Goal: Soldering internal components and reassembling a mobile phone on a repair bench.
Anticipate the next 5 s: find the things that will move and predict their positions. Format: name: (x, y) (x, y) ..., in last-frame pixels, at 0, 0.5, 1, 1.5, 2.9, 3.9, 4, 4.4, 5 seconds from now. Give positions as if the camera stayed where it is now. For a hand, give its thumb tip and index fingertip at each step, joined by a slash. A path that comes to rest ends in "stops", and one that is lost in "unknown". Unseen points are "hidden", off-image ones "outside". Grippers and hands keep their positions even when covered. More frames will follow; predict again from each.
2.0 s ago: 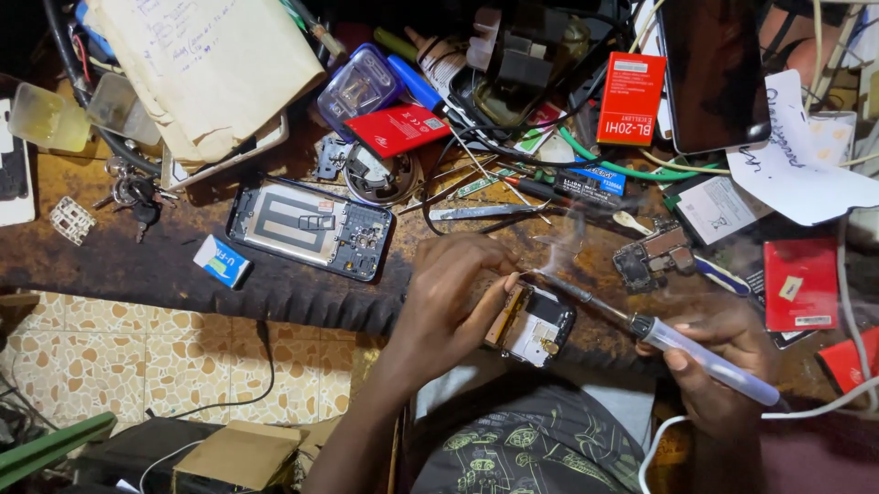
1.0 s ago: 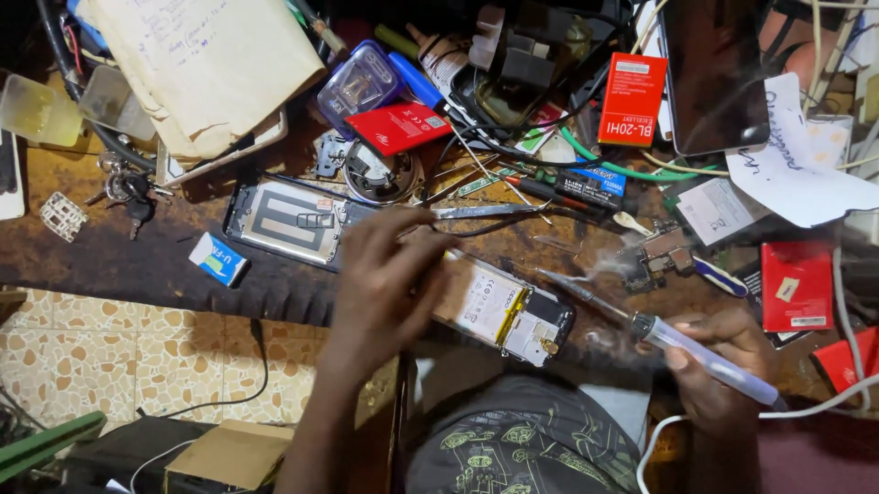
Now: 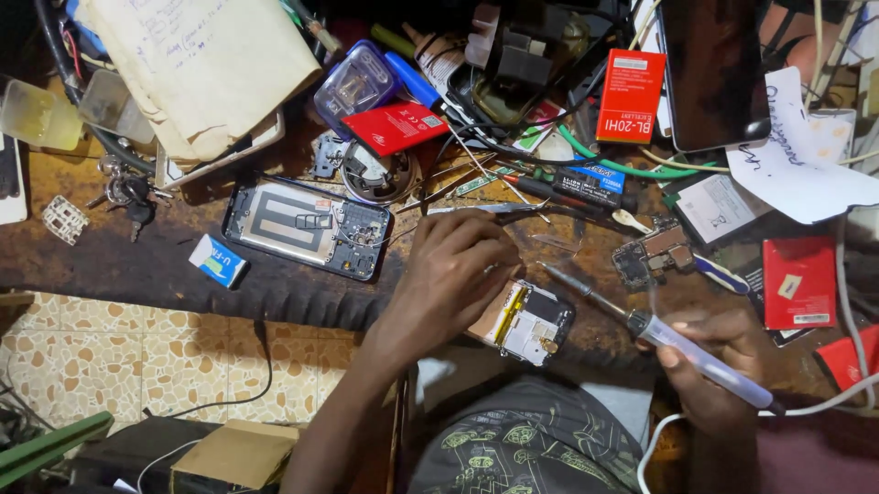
soldering iron with translucent handle: (662, 335) (654, 332) (652, 331) (652, 330) (652, 331) (650, 329) stops
right hand: (664, 349)/(685, 331) (656, 343)/(675, 330) (656, 341)/(675, 329) stops

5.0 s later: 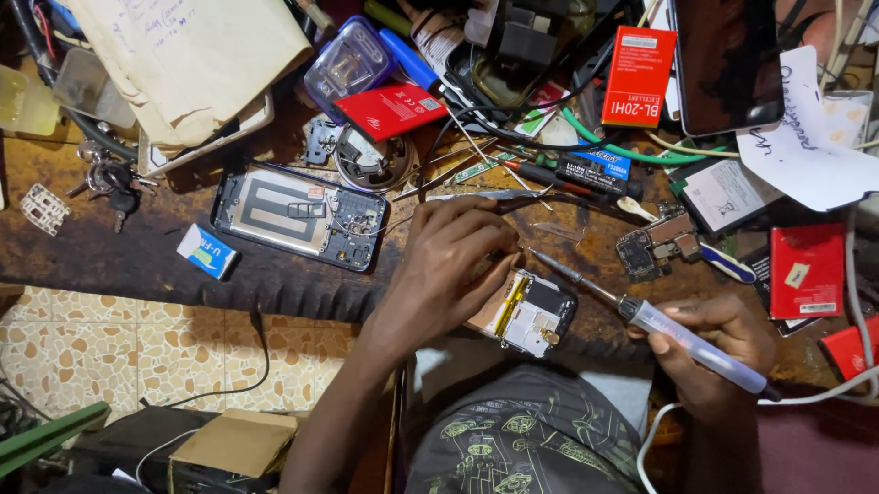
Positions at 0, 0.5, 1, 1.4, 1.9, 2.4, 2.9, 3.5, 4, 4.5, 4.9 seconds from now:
soldering iron with translucent handle: (651, 318) (675, 321) (600, 336) (604, 311) (625, 307) (677, 346) (607, 271) (596, 259) (686, 331) (681, 379) (656, 370)
opened phone with battery and yellow tape: (500, 303) (500, 303) (499, 300) (502, 294) (507, 299) (517, 299) (518, 303) (509, 307) (513, 300) (527, 288) (530, 275)
left hand: (516, 266)/(514, 243) (515, 266)/(515, 246) (496, 276)/(506, 260) (495, 273)/(496, 259) (513, 276)/(519, 264) (509, 274)/(520, 272) (514, 280)/(527, 275) (522, 279)/(523, 277) (508, 277)/(523, 273) (517, 279)/(528, 263) (535, 272)/(534, 258)
right hand: (654, 330)/(676, 318) (680, 337)/(705, 316) (544, 378)/(593, 358) (557, 349)/(589, 326) (583, 341)/(612, 325) (700, 341)/(632, 354) (543, 296)/(566, 299) (536, 291)/(556, 294) (708, 313)/(648, 330) (690, 358)/(670, 388) (696, 385)/(654, 361)

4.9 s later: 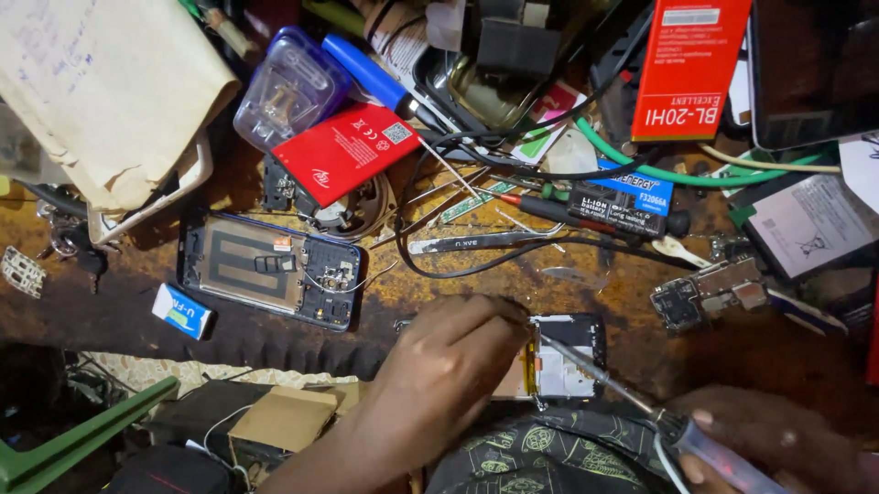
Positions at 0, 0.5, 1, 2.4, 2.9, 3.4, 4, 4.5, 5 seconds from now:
left hand: (525, 360)/(525, 334) (496, 364)/(520, 359) (489, 368)/(518, 365) (468, 362)/(514, 358) (464, 362)/(514, 358) (464, 361)/(515, 352) (472, 364)/(520, 349) (480, 366)/(521, 363) (478, 367)/(522, 364)
right hand: (741, 468)/(688, 425) (738, 466)/(692, 407) (678, 436)/(690, 429) (656, 441)/(679, 415) (674, 432)/(695, 413) (663, 433)/(692, 413) (653, 438)/(676, 421) (660, 439)/(682, 422) (665, 443)/(685, 422)

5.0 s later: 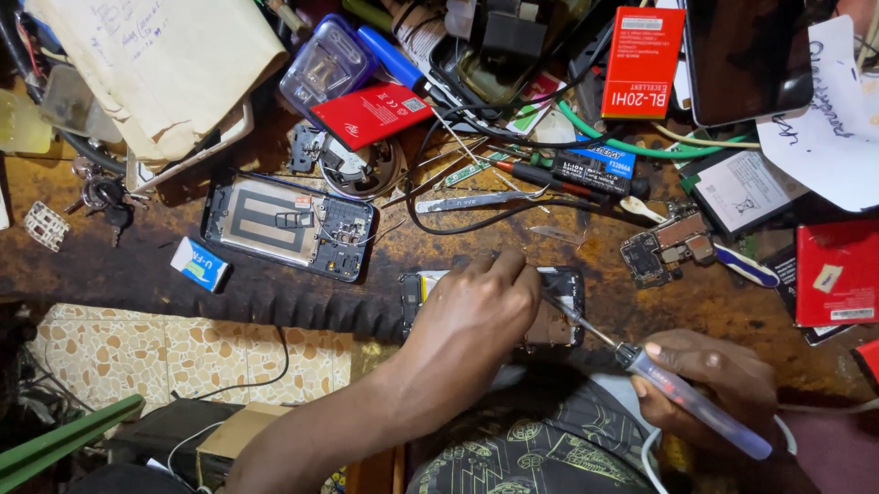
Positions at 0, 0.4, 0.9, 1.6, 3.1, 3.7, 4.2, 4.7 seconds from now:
soldering iron with translucent handle: (648, 369) (646, 370) (648, 370) (649, 372) (706, 366) outside hidden hidden
opened phone with battery and yellow tape: (503, 309) (502, 308) (503, 307) (501, 308) (493, 303) (507, 331) (498, 328) (491, 327)
left hand: (476, 308)/(514, 303) (484, 306)/(520, 289) (489, 304)/(520, 292) (487, 303)/(515, 301) (467, 326)/(467, 275) (493, 394)/(457, 292) (487, 378)/(462, 295) (489, 369)/(455, 294)
right hand: (636, 377)/(651, 353) (639, 383)/(651, 359) (639, 376)/(654, 359) (640, 378)/(653, 358) (719, 353)/(685, 376) outside unknown

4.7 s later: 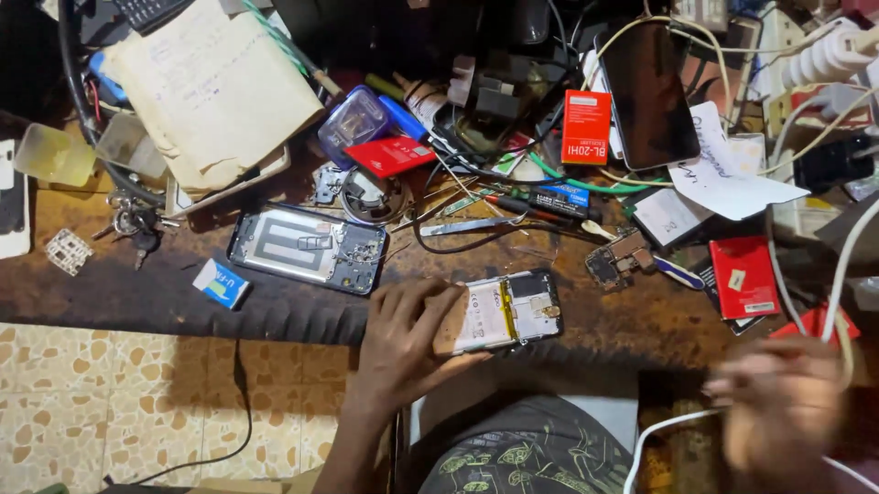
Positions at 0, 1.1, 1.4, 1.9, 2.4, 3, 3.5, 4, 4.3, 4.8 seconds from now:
opened phone with battery and yellow tape: (488, 314) (545, 336) (546, 343) (543, 347) (545, 347) (544, 349) (539, 354) stops
left hand: (488, 352)/(458, 286) (513, 359)/(498, 326) (537, 349)/(513, 349) (524, 349)/(511, 355) (511, 363)/(515, 357) (525, 366)/(516, 364) (502, 357)/(498, 358) (487, 338)/(482, 342) (477, 347)/(479, 341) (502, 357)/(480, 344)
right hand: (756, 360)/(773, 352) (565, 351)/(551, 342) (568, 358)/(546, 331) (566, 363)/(542, 343) (566, 365)/(542, 343) (565, 371)/(540, 347) (563, 374)/(542, 353) (561, 372)/(538, 357) (564, 372)/(546, 357) (565, 378)/(547, 353)

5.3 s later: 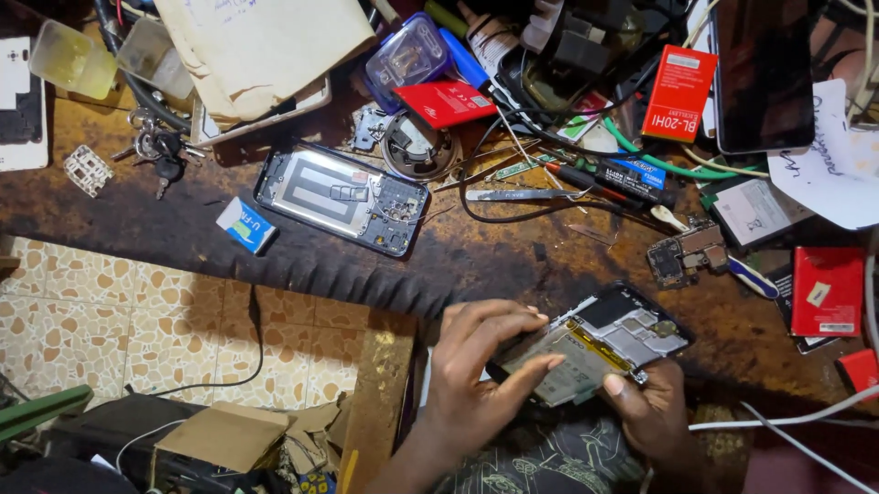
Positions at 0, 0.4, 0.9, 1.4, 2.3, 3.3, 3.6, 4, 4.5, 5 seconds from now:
opened phone with battery and yellow tape: (588, 347) (586, 346) (586, 346) (590, 349) (598, 349) (672, 389) (671, 385) (670, 377) (672, 379) (660, 376)
left hand: (561, 357)/(541, 324) (545, 341)/(532, 334) (543, 325)/(534, 327) (549, 324)/(542, 324) (544, 320)/(541, 323) (688, 435)/(634, 422) (681, 422)/(636, 421) (667, 410)/(627, 415) (660, 407)/(626, 410) (660, 420)/(613, 401)
right hand: (611, 375)/(593, 345) (610, 375)/(592, 342) (613, 375)/(596, 340) (615, 377)/(601, 348) (622, 384)/(615, 338) (692, 389)/(664, 397) (690, 389)/(658, 396) (690, 383)/(660, 392) (690, 386)/(659, 398) (686, 380)/(646, 386)

